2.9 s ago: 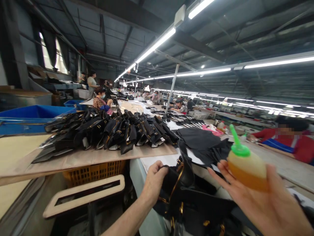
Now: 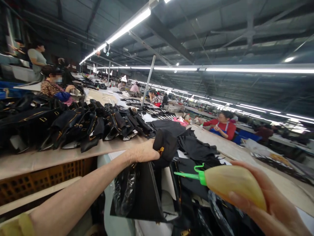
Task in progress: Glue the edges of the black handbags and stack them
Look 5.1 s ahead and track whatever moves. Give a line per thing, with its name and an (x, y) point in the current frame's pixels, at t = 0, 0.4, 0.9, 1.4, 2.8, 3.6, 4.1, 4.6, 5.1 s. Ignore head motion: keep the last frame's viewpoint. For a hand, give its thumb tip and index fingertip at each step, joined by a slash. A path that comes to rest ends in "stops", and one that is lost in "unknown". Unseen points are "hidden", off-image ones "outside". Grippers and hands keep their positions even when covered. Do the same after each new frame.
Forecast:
glue squeeze bottle with green nozzle: (231, 185) (236, 192) (234, 200) (233, 201) (243, 227) outside outside (247, 227) (229, 216)
black handbag with gold zipper: (151, 191) (152, 194) (154, 205) (156, 210) (161, 212) (162, 217) (159, 220) (148, 196) (143, 175)
right hand: (231, 189)/(232, 165) (233, 196)/(233, 170) (231, 205)/(229, 176) (234, 209)/(229, 179) outside/(233, 197) outside/(242, 222) outside/(241, 218) (243, 226)/(244, 203) (229, 215)/(232, 196)

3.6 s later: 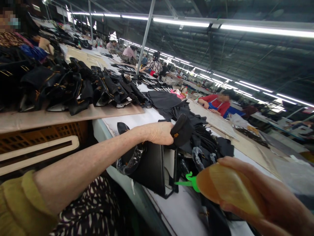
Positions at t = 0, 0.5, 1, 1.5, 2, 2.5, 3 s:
glue squeeze bottle with green nozzle: (226, 188) (222, 181) (224, 168) (211, 161) (199, 158) (196, 163) (195, 170)
black handbag with gold zipper: (153, 163) (150, 165) (141, 148) (136, 133) (133, 135) (133, 137) (134, 143)
left hand: (169, 142)/(173, 145) (169, 141)/(170, 143) (158, 134)/(162, 134) (153, 142)/(159, 139) (148, 148)/(155, 142) (149, 149)/(156, 143) (146, 156)/(154, 148)
right hand: (227, 196)/(223, 164) (220, 186)/(220, 162) (222, 167)/(225, 153) (211, 160)/(217, 148) (197, 158)/(205, 146) (195, 165)/(200, 150) (193, 173)/(197, 157)

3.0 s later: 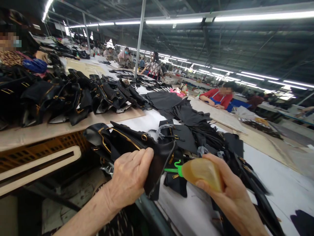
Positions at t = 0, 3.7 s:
glue squeeze bottle with green nozzle: (201, 174) (202, 203)
black handbag with gold zipper: (132, 151) (125, 170)
left hand: (146, 163)/(154, 153) (133, 186)/(135, 178)
right hand: (199, 177)/(202, 159) (198, 204)/(203, 181)

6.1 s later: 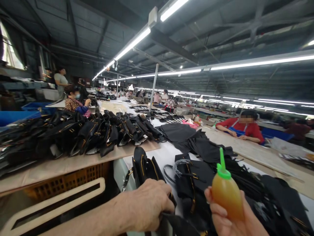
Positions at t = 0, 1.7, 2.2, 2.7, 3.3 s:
glue squeeze bottle with green nozzle: (227, 195) (169, 155) hidden hidden (178, 164)
black handbag with gold zipper: (152, 187) (145, 192) (140, 174) (133, 193) (133, 200)
left hand: (158, 220)/(161, 221) (110, 232)/(109, 226) (106, 208)/(121, 187) (108, 215)/(113, 210) (102, 209)/(115, 206)
right hand: (224, 193)/(210, 185) (172, 153)/(164, 155) unknown

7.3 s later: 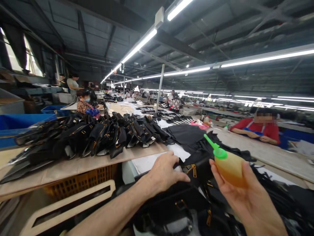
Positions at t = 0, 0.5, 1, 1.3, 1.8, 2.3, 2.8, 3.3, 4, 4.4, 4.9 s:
glue squeeze bottle with green nozzle: (231, 168) (230, 164) (222, 174) (223, 171) (247, 178) (241, 186) (234, 190) (227, 190) (221, 190) (226, 198) (225, 199)
black handbag with gold zipper: (169, 197) (179, 174) (171, 175) (170, 174) (160, 190) (156, 194) (162, 203) (161, 206) (161, 206) (162, 208) (160, 209)
left hand: (191, 181)/(178, 171) (188, 208)/(175, 174) (171, 185)/(170, 177) (167, 183)/(167, 185) (151, 158)/(150, 160) (160, 158)/(158, 159) (169, 167)/(166, 166) (168, 169)/(165, 168) (167, 169)/(166, 170) (169, 171)/(167, 170) (170, 171)/(168, 172)
right hand: (238, 163)/(230, 155) (243, 155)/(230, 152) (237, 163)/(220, 157) (240, 162)/(214, 155) (253, 166)/(234, 160) (240, 186)/(239, 167) (233, 194)/(234, 172) (224, 194)/(225, 171) (217, 193)/(217, 172) (223, 204)/(220, 180) (223, 206)/(220, 180)

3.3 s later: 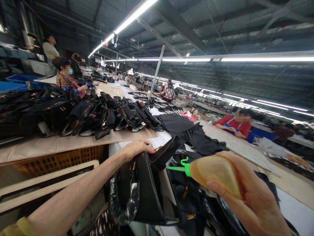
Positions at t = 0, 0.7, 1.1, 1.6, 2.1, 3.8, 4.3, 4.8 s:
glue squeeze bottle with green nozzle: (213, 174) (208, 174) (213, 182) (211, 183) (222, 197) (231, 198) (219, 188) (213, 188)
black handbag with gold zipper: (145, 186) (145, 186) (146, 188) (144, 188) (144, 189) (149, 172) (154, 158) (156, 160)
left hand: (156, 153)/(153, 152) (155, 153)/(153, 154) (157, 154)/(154, 154) (158, 155)/(156, 156) (158, 157)/(156, 157) (158, 146)/(154, 153) (162, 149)/(154, 158) (164, 154)/(156, 162)
right hand: (210, 178)/(214, 157) (204, 177)/(207, 157) (209, 187)/(209, 165) (208, 189)/(209, 165) (219, 208)/(218, 172) (229, 195)/(226, 180) (221, 184)/(218, 180) (211, 188)/(217, 177)

